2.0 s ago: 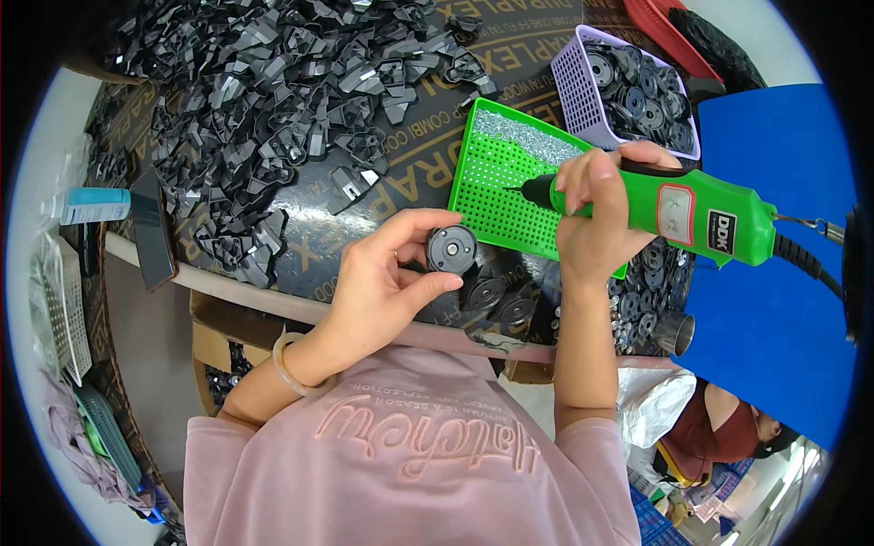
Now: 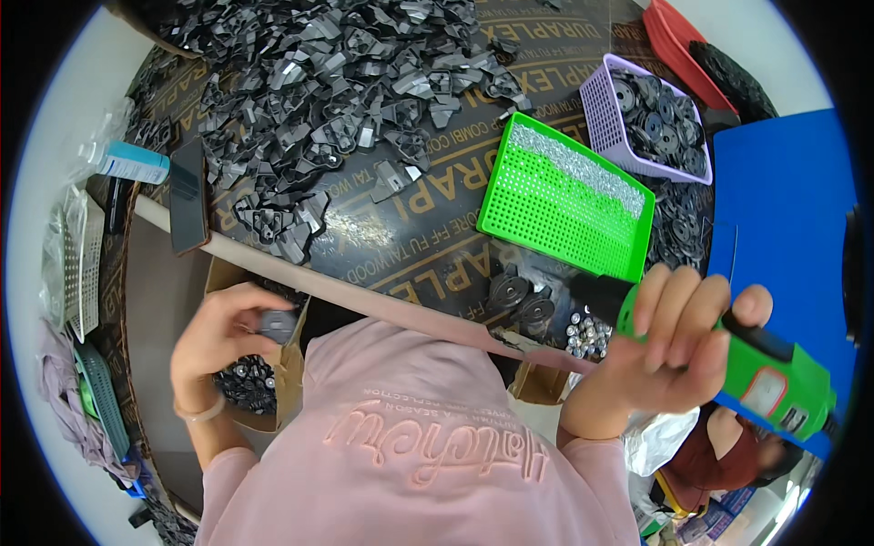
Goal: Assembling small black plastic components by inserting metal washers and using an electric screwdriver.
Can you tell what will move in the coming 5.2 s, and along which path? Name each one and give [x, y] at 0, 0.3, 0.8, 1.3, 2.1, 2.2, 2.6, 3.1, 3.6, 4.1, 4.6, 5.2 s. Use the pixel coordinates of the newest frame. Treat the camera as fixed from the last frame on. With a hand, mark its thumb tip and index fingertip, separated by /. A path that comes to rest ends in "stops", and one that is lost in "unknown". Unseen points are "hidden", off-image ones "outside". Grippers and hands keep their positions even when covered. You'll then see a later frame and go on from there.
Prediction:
green electric screwdriver: [717, 352] [722, 290] [698, 272] [661, 208] [706, 283] [690, 291] [678, 293] [666, 292] [661, 200] [652, 198] [674, 264] [667, 285]
round black plastic assembly: [509, 289] [509, 289] [506, 292] [466, 254] [484, 246] [488, 249] [491, 255] [489, 249] [476, 245] [475, 241] [488, 248] [486, 263]
left hand: [289, 344]/[300, 300] [299, 332]/[300, 307] [501, 300]/[491, 271] [470, 256]/[471, 228] [487, 278]/[495, 223] [489, 279]/[497, 224] [489, 283]/[499, 231] [493, 283]/[502, 226] [480, 279]/[485, 220] [483, 273]/[485, 211] [491, 281]/[494, 224] [484, 291]/[490, 241]
right hand: [713, 348]/[751, 290] [718, 259]/[741, 233] [676, 221]/[705, 211] [614, 159]/[643, 147] [695, 264]/[720, 222] [680, 287]/[710, 240] [660, 289]/[690, 250] [631, 284]/[664, 256] [618, 155]/[651, 144] [607, 151]/[639, 140] [653, 251]/[685, 198] [631, 284]/[673, 244]

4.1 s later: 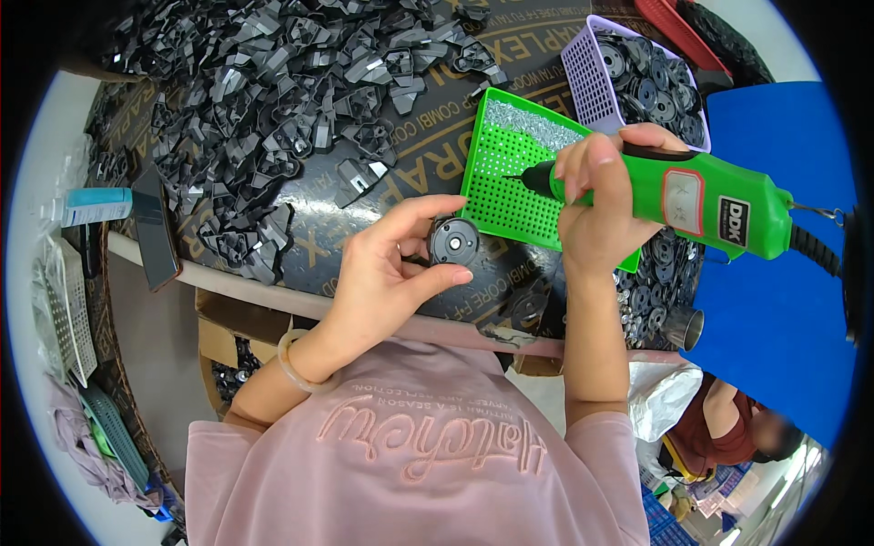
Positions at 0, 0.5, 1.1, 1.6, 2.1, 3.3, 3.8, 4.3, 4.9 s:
green electric screwdriver: [653, 191] [682, 314] [671, 344] [649, 196] [644, 193] [657, 417] [638, 432] [708, 395] [696, 241]
round black plastic assembly: [453, 243] [467, 251] [465, 268] [456, 254] [456, 253] [460, 268] [461, 294] [319, 361] hidden
left hand: [466, 273]/[462, 206] [476, 282]/[474, 220] [469, 292]/[471, 238] [465, 288]/[468, 222] [466, 285]/[468, 221] [465, 291]/[469, 227] [463, 312]/[469, 252] [316, 375]/[335, 320] [521, 314]/[519, 272]
right hand: [599, 137]/[637, 122] [659, 296]/[705, 229] [628, 345]/[684, 286] [592, 140]/[633, 122] [586, 138]/[627, 121] [627, 431]/[690, 360] [566, 427]/[639, 379] [713, 413]/[742, 357] [653, 177]/[687, 159]

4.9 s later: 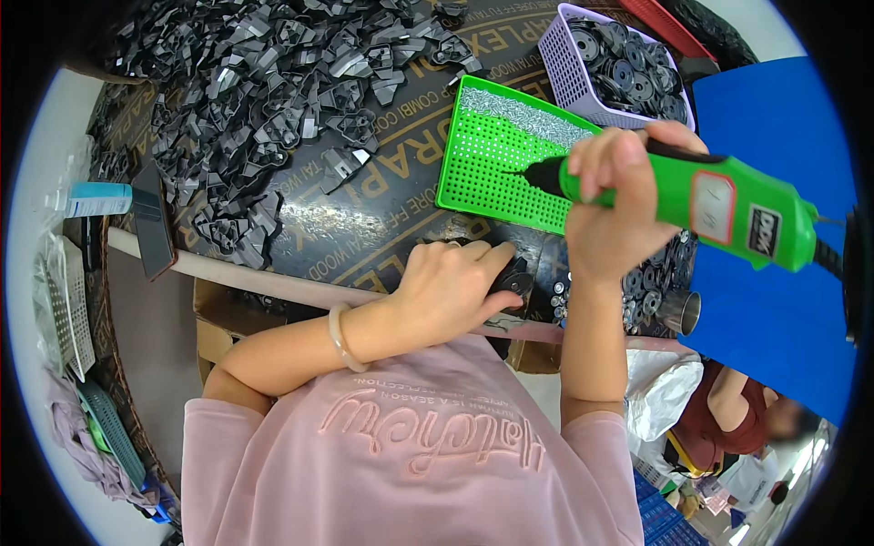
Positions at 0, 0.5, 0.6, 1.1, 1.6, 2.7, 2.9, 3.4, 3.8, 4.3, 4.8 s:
green electric screwdriver: [672, 194] [614, 142] [612, 145] [679, 201] [658, 297] [606, 135] [603, 134] [655, 212] [631, 229] [629, 255] [656, 195]
round black plastic assembly: [511, 278] [442, 277] [429, 265] [427, 230] [440, 235] [423, 219] [423, 214] [433, 219] [438, 226] [440, 233] [429, 221]
left hand: [508, 296]/[505, 254] [441, 288]/[443, 263] [433, 276]/[437, 236] [439, 272]/[439, 203] [447, 270]/[452, 207] [437, 256]/[439, 192] [438, 252]/[435, 185] [445, 257]/[442, 191] [448, 263]/[451, 200] [447, 270]/[454, 209] [439, 258]/[441, 198]
right hand: [618, 133]/[653, 115] [542, 96]/[583, 82] [540, 96]/[583, 82] [633, 147]/[675, 128] [578, 276]/[659, 233] [535, 93]/[574, 73] [530, 92]/[568, 73] [619, 178]/[647, 112] [573, 198]/[614, 138] [527, 230]/[605, 182] [584, 137]/[637, 111]

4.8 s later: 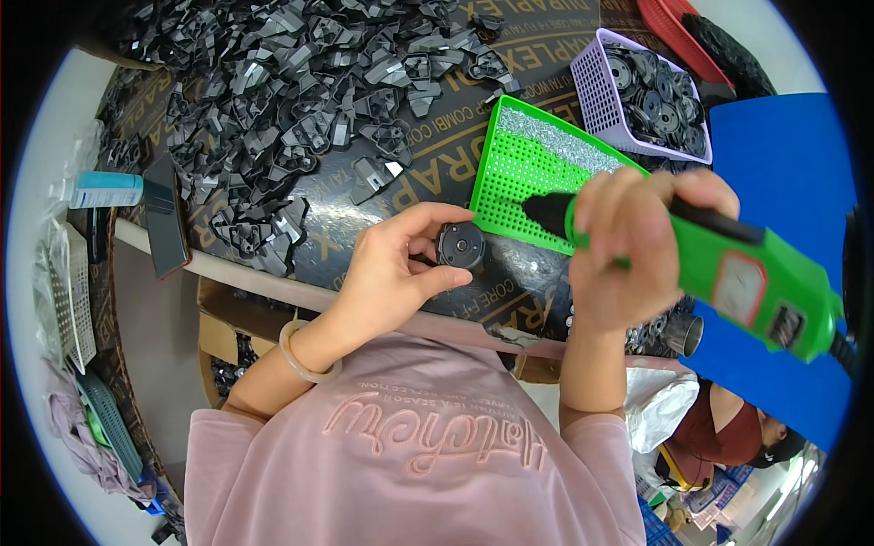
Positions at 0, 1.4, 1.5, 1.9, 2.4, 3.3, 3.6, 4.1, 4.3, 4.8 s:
green electric screwdriver: [690, 255] [662, 351] [663, 355] [666, 364] [659, 370] [742, 420] [748, 363] [743, 351] [747, 319] [747, 319]
round black plastic assembly: [462, 246] [465, 251] [466, 252] [469, 254] [471, 259] [326, 328] hidden hidden hidden hidden
left hand: [465, 279]/[469, 219] [466, 284]/[473, 222] [466, 286]/[474, 223] [469, 288]/[477, 224] [469, 292]/[478, 230] [316, 358]/[336, 309] [206, 345]/[204, 306] [498, 60]/[512, 33] [452, 60]/[493, 43] [377, 131]/[418, 121]
right hand: [634, 195]/[682, 172] [561, 335]/[653, 282] [560, 338]/[651, 287] [565, 340]/[655, 296] [557, 346]/[644, 304] [691, 440]/[738, 320] [741, 386]/[761, 282] [714, 336]/[761, 323] [700, 359]/[749, 371] [569, 339]/[600, 326]

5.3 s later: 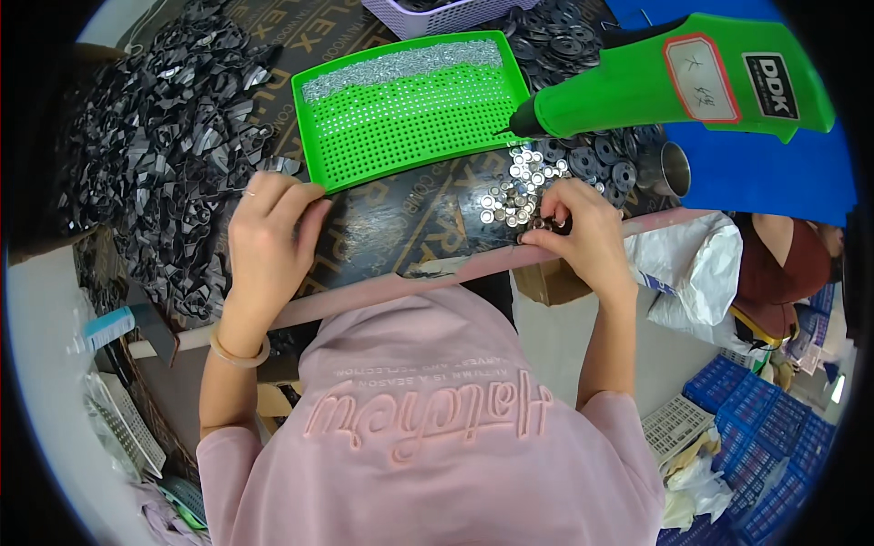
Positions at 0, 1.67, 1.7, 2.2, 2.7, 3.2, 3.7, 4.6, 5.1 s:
black plastic bracket: hidden [268, 230] [266, 231] [333, 229] [374, 257] [380, 251] [387, 241] [383, 249] [383, 240]
small metal washer: hidden hidden hidden [524, 234] [414, 244] [406, 246] [410, 247] [396, 250] [392, 243]
left hand: [314, 199]/[314, 193] [276, 229]/[272, 213] [277, 229]/[271, 215] [337, 248]/[341, 233] [362, 283]/[372, 272] [408, 284]/[395, 252] [412, 284]/[388, 203] [398, 288]/[385, 210] [397, 282]/[378, 203]
right hand: [535, 234]/[558, 212] [549, 242]/[553, 227] [550, 241]/[552, 227] [532, 228]/[538, 223] [421, 250]/[422, 239] [421, 259]/[413, 241] [435, 260]/[423, 235] [596, 135]/[602, 127] [649, 188]/[650, 166]

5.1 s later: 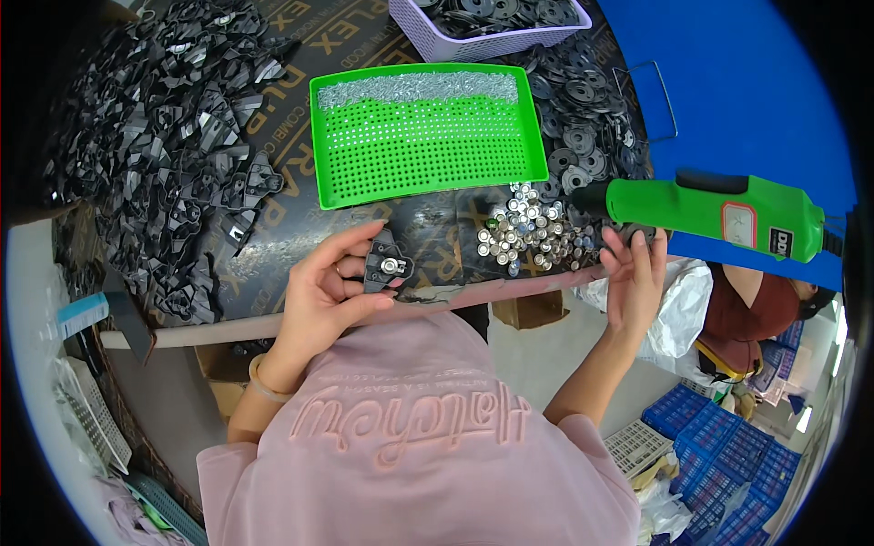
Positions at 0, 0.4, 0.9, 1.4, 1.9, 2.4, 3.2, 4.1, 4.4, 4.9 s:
black plastic bracket: [386, 265] [397, 271] [397, 276] [402, 273] [371, 269] [327, 250] stops
small metal washer: [389, 265] [406, 269] [415, 271] [421, 270] [393, 266] hidden hidden hidden hidden hidden
black plastic disc: [634, 236] [488, 272] [396, 274] [407, 273] [374, 271] [329, 256] stops
black plastic bracket: [262, 180] [262, 180] [262, 180] [262, 180] [262, 180] [265, 182] [301, 249] [429, 280] [432, 276] [428, 273]
small metal washer: hidden hidden hidden hidden hidden hidden [497, 228] [434, 278] [433, 273] [429, 270]
left hand: [390, 304]/[379, 223] [403, 307]/[393, 219] [411, 311]/[404, 226] [416, 307]/[409, 225] [385, 311]/[372, 222] [270, 197]/[259, 151] [315, 269]/[304, 213] [424, 316]/[441, 243] [421, 312]/[437, 239] [419, 313]/[429, 237]
right hand: [638, 234]/[641, 213] [503, 263]/[506, 250] [425, 255]/[421, 239] [435, 257]/[437, 243] [403, 256]/[408, 242] [352, 249]/[359, 233] [499, 237]/[510, 226] [443, 287]/[446, 264] [473, 275]/[479, 253] [586, 193]/[603, 189]

